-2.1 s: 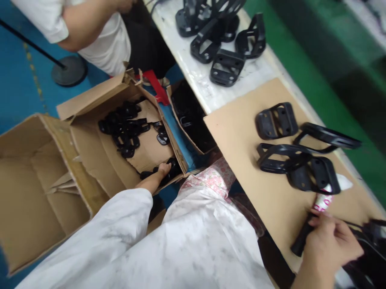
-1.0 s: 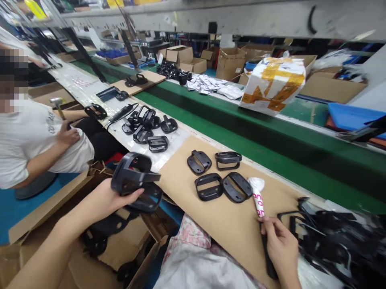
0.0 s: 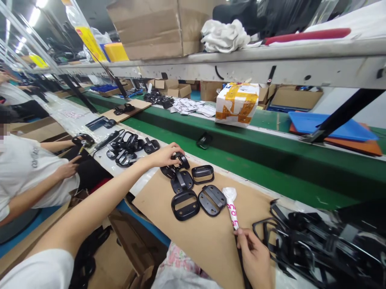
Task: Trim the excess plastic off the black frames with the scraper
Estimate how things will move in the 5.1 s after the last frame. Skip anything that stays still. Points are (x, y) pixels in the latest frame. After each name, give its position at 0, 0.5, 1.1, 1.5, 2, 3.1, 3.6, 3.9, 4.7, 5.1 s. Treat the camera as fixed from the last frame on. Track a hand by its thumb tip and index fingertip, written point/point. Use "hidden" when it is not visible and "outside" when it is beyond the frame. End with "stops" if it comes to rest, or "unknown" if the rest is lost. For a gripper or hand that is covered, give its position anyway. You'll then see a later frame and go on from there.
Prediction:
hammer with white-wrapped head: (236, 226) (235, 225) (235, 225) (235, 219) (247, 217) stops
black plastic frame with handle: (205, 141) (205, 141) (205, 141) (209, 131) (230, 249) hidden (197, 276) (196, 261) (237, 219) (239, 226)
thin black plastic strip: hidden hidden hidden hidden hidden (276, 235) (282, 225) (254, 250) (251, 257) (240, 247)
left hand: (180, 162)/(183, 155) (163, 158)/(162, 153) (186, 142)/(185, 142) (208, 135)/(205, 132) (222, 219)/(230, 219) unknown
right hand: (238, 231)/(235, 237) (237, 230)/(235, 237) (233, 231)/(233, 238) (241, 246)/(224, 233) (272, 280)/(238, 224) (277, 237)/(281, 245) (305, 236)/(303, 234) (260, 256)/(258, 253) (257, 257)/(248, 249) (248, 255)/(238, 249)

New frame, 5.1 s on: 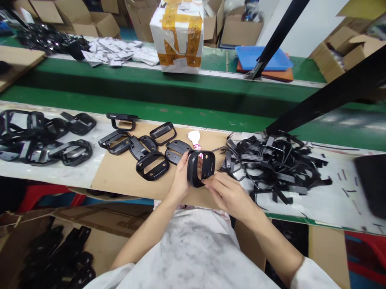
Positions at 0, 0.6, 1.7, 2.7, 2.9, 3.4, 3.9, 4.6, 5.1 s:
black plastic frame with handle: (200, 168) (207, 178) (182, 206) (184, 193) (190, 188) (197, 177) (200, 172) (202, 178) (212, 172)
left hand: (195, 155)/(194, 154) (201, 162)/(197, 168) (174, 182)/(173, 191) (173, 172)/(171, 187) (176, 165)/(177, 184) (187, 161)/(190, 175) (189, 154)/(191, 165) (187, 158)/(194, 172) (194, 167)/(197, 176)
right hand: (210, 185)/(202, 185) (212, 200)/(223, 154) (229, 211)/(230, 220) (223, 224)/(225, 218) (234, 229)/(223, 225) (193, 177)/(195, 154) (201, 171)/(199, 150) (203, 177)/(201, 152) (217, 162)/(211, 145)

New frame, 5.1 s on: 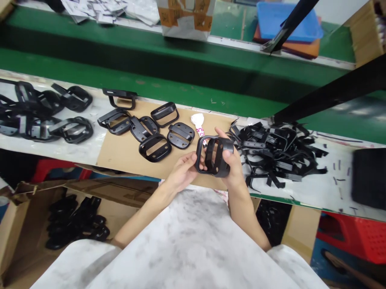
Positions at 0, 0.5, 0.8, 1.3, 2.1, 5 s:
hammer with white-wrapped head: (200, 131) (200, 131) (205, 143) (208, 140) hidden (238, 165)
black plastic frame with handle: (215, 157) (196, 164) (187, 165) (187, 168) (195, 163) (200, 149)
left hand: (198, 151)/(200, 160) (181, 154)/(188, 159) (176, 159)/(175, 170) (182, 185)/(178, 162) (185, 163)/(186, 159) (195, 152)/(191, 162)
right hand: (222, 148)/(216, 129) (191, 182)/(196, 144) (208, 167)/(204, 158) (211, 159)/(209, 145) unknown

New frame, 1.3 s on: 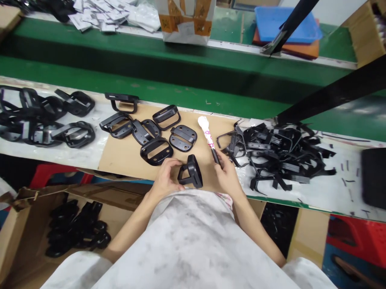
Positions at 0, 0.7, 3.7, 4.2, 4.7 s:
hammer with white-wrapped head: (210, 143) hidden (243, 168) (239, 144) (224, 157)
black plastic frame with handle: (191, 172) (198, 166) (203, 152) (204, 156) (207, 163)
left hand: (185, 190)/(181, 166) (187, 166)/(189, 162) (198, 155)/(194, 166) (205, 165)/(201, 173) (192, 165)/(189, 163)

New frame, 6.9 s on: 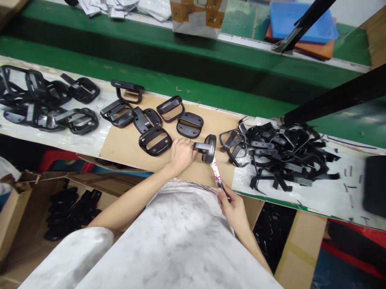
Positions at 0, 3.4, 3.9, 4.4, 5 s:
hammer with white-wrapped head: (218, 178) (218, 154) stops
black plastic frame with handle: (206, 149) (155, 155) (46, 139) (48, 99) hidden
left hand: (194, 148)/(193, 149) (157, 135)/(162, 128) (46, 143)/(51, 129) (54, 93)/(61, 90) (175, 111)/(171, 96)

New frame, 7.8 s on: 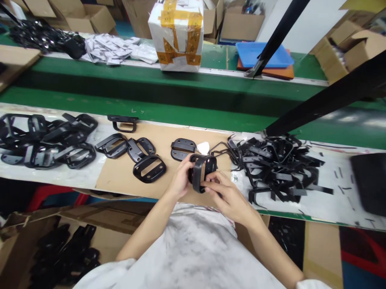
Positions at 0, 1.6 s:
black plastic frame with handle: (202, 171) (222, 168)
left hand: (196, 165)/(197, 160) (205, 173)/(209, 176)
right hand: (209, 187)/(198, 184) (228, 171)/(221, 148)

